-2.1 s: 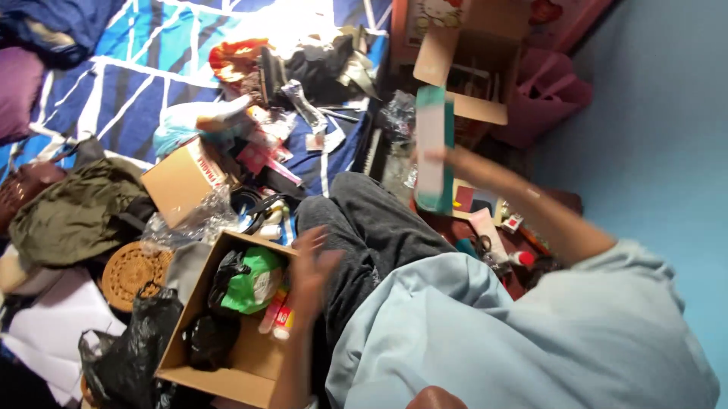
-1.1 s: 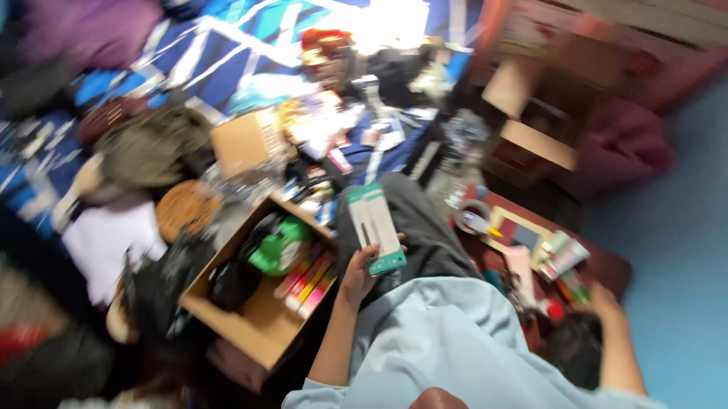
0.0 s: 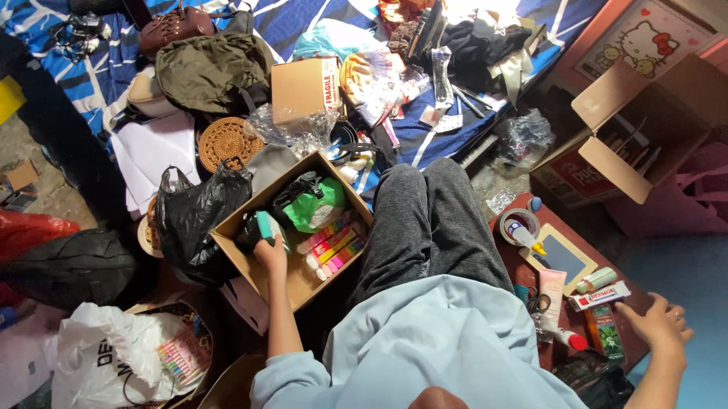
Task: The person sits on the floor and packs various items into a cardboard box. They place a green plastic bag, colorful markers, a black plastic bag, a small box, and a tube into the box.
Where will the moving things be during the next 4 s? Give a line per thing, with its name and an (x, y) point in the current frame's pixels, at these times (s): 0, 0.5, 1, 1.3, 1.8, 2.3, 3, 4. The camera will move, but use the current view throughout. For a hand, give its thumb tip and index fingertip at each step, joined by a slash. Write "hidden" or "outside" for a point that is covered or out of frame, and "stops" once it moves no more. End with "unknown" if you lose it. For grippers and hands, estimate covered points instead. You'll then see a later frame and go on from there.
teal and white flat box: (268, 229) (273, 222) (301, 170) (316, 163) (314, 165) (343, 250) (347, 231) (350, 238)
left hand: (279, 231)/(272, 241) (282, 226)/(280, 235) (300, 178)/(297, 164) (311, 169)/(310, 159) (310, 174)/(307, 165) (352, 237)/(354, 226) (355, 239)/(348, 222) (354, 244)/(345, 227)
right hand: (613, 305)/(656, 293) (614, 295)/(657, 279) (603, 256)/(635, 242) (611, 267)/(641, 252) (605, 256)/(629, 240) (597, 251)/(623, 221) (597, 267)/(625, 257) (564, 265)/(589, 246)

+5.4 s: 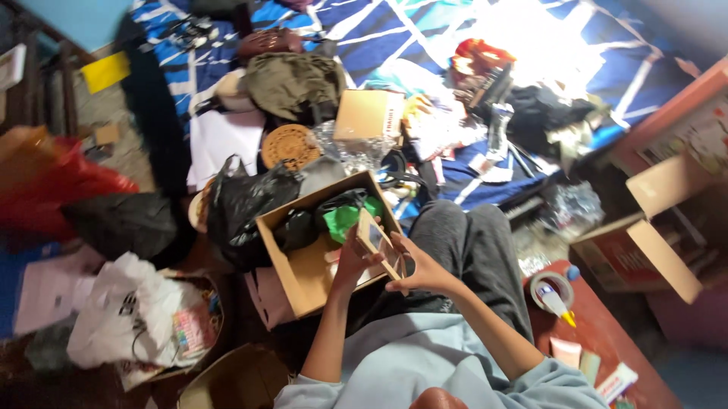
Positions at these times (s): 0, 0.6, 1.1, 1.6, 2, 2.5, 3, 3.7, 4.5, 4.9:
teal and white flat box: (366, 273) (366, 273) (366, 273) (366, 273) (366, 263) (358, 208) (360, 254) (335, 275) stops
cream folding photo frame: (379, 244) (355, 225) (343, 229) (321, 244) (318, 254) (341, 259) (355, 270) (329, 230) stops
open plain cardboard box: (325, 244) (325, 244) (325, 244) (325, 244) (325, 244) (325, 244) (325, 244) (331, 245) (305, 265) (303, 258)
left hand: (381, 258)/(365, 218) (337, 259)/(310, 227) (348, 262)/(348, 250) (319, 255)/(298, 254) (311, 265)/(294, 256) (336, 260)/(313, 254) (342, 273)/(336, 275) (289, 277)/(289, 288) (255, 298)/(251, 310) (253, 296)/(247, 307)
right hand: (390, 290)/(391, 236) (404, 255)/(388, 192) (389, 258)/(369, 189) (382, 235)/(376, 234) (374, 268)/(361, 250) (377, 221)/(374, 208) (370, 248)/(363, 238) (388, 220)/(395, 221) (377, 207)/(382, 210) (383, 206)/(393, 187)

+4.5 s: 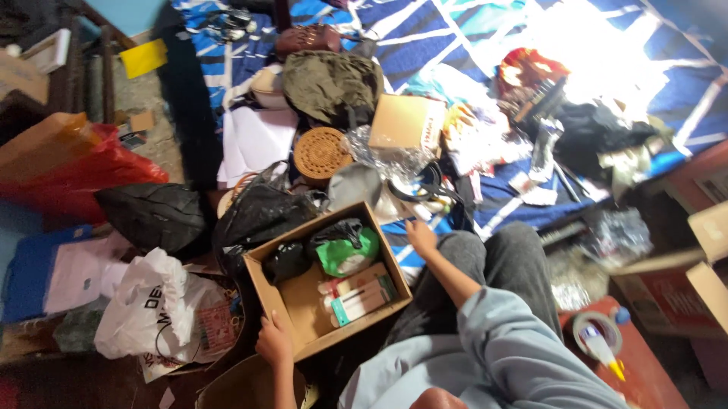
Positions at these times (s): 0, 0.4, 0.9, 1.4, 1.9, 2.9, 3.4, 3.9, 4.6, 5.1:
white pump bottle: (417, 211) (410, 205) (386, 191) (359, 260) (294, 310) (301, 290) (322, 296) (332, 290) (345, 294) (349, 285)
left hand: (275, 309)/(270, 320) (273, 306)/(266, 316) (273, 309)/(268, 319) (319, 294)/(290, 279) (289, 295)/(261, 290) (291, 279)/(268, 295) (300, 299)/(301, 298) (310, 296)/(307, 302) (307, 306)/(305, 299) (313, 285)/(318, 285)
right hand: (406, 223)/(411, 226) (412, 222)/(425, 203) (402, 208)/(395, 218) (373, 307)/(363, 290) (364, 310)/(356, 294) (351, 272)/(352, 241) (361, 247)/(362, 246) (361, 257)/(343, 240) (370, 292)/(347, 278) (365, 283)/(347, 266)

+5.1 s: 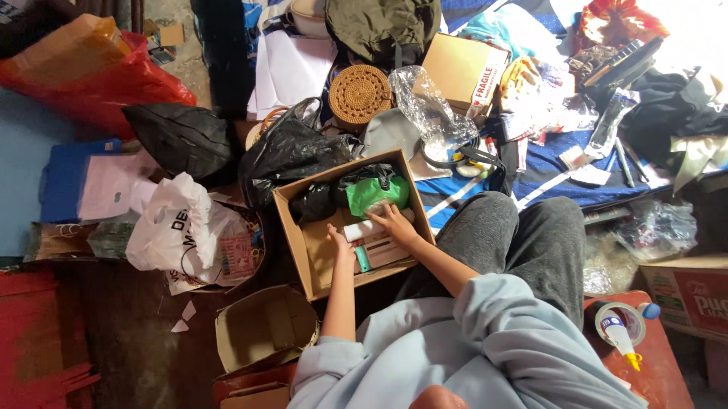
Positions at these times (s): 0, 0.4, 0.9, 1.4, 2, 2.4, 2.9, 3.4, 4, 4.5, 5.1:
white pump bottle: (363, 229) (361, 230) (359, 234) (369, 237) (390, 230) stops
roll of tape: (619, 325) (619, 325) (619, 325) (619, 325) (619, 325) (619, 325) (619, 325) (619, 325) (619, 325) (619, 325) (625, 339)
left hand: (328, 224)/(333, 225) (339, 220)/(347, 221) (345, 233)/(343, 235) (365, 227)/(357, 222) (504, 239)/(507, 213) (515, 248)/(514, 215) (516, 250)/(513, 214) (514, 247)/(511, 213) (513, 251)/(512, 217) (514, 251)/(511, 216) (626, 354)/(649, 321)
right hand: (379, 229)/(364, 210) (384, 229)/(375, 211) (383, 228)/(385, 219) (382, 234)/(380, 226) (552, 240)/(591, 223) (558, 241)/(606, 228) (559, 246)/(606, 233) (556, 243)/(603, 231) (549, 244)/(594, 231) (560, 259)/(591, 240) outside

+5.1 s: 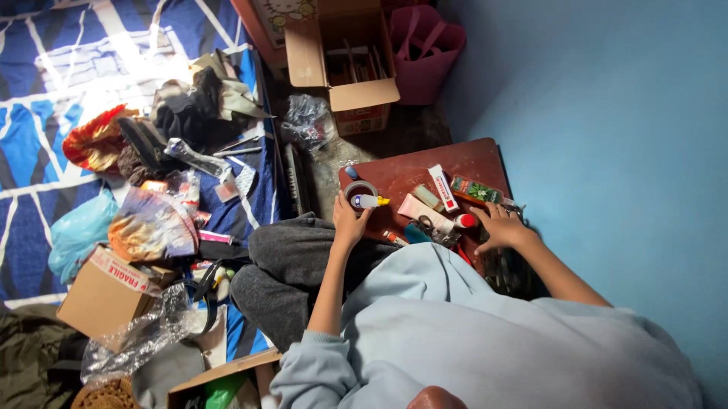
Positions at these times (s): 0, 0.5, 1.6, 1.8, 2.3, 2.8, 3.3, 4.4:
roll of tape: (361, 197) (358, 198) (376, 206) (377, 208) (375, 202) (369, 204) stops
glue bottle with yellow tip: (367, 201) (365, 202) (383, 208) (384, 210) (382, 206) stops
left hand: (366, 205)/(340, 187) (372, 213)/(338, 189) (386, 231)/(359, 195) (387, 232)/(360, 195) (380, 218)/(352, 189) (341, 201)/(338, 192) outside outside
right hand: (477, 257)/(473, 207) (471, 259)/(471, 249) (458, 249)/(458, 246) (454, 261)/(460, 248) (440, 246)/(446, 235) (378, 230)/(379, 216) (310, 281)/(301, 273) (308, 281)/(292, 276)

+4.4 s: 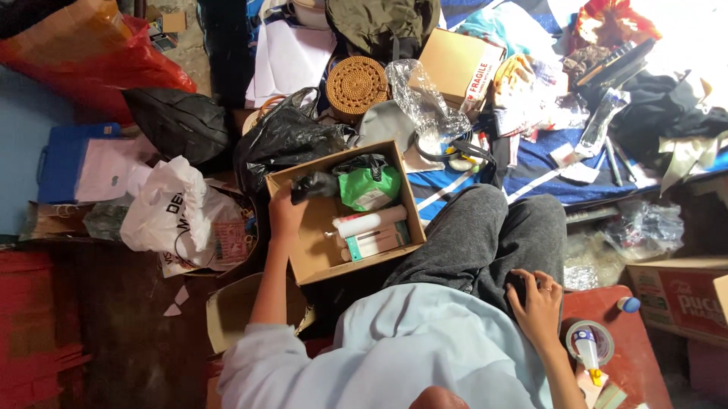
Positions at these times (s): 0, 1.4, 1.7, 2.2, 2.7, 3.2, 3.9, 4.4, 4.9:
small black plastic bag: (314, 186) (387, 197) (387, 203) (389, 200) (397, 209) stops
black zippered toiletry pouch: outside outside outside outside outside outside outside (613, 345) (457, 264)
left hand: (304, 193)/(296, 181) (364, 216)/(371, 191) (369, 215)/(376, 190) (368, 222)/(373, 194) (348, 219)/(329, 210) (360, 217)/(337, 215) (467, 294)/(467, 284) (434, 290)/(437, 287) (457, 260)/(439, 231)
right hand: (509, 289)/(515, 272) (382, 220)/(385, 219) (382, 220)/(382, 220) (390, 228)/(391, 219) (504, 287)/(504, 269) outside outside (618, 373)/(663, 359) (452, 286)/(489, 262)

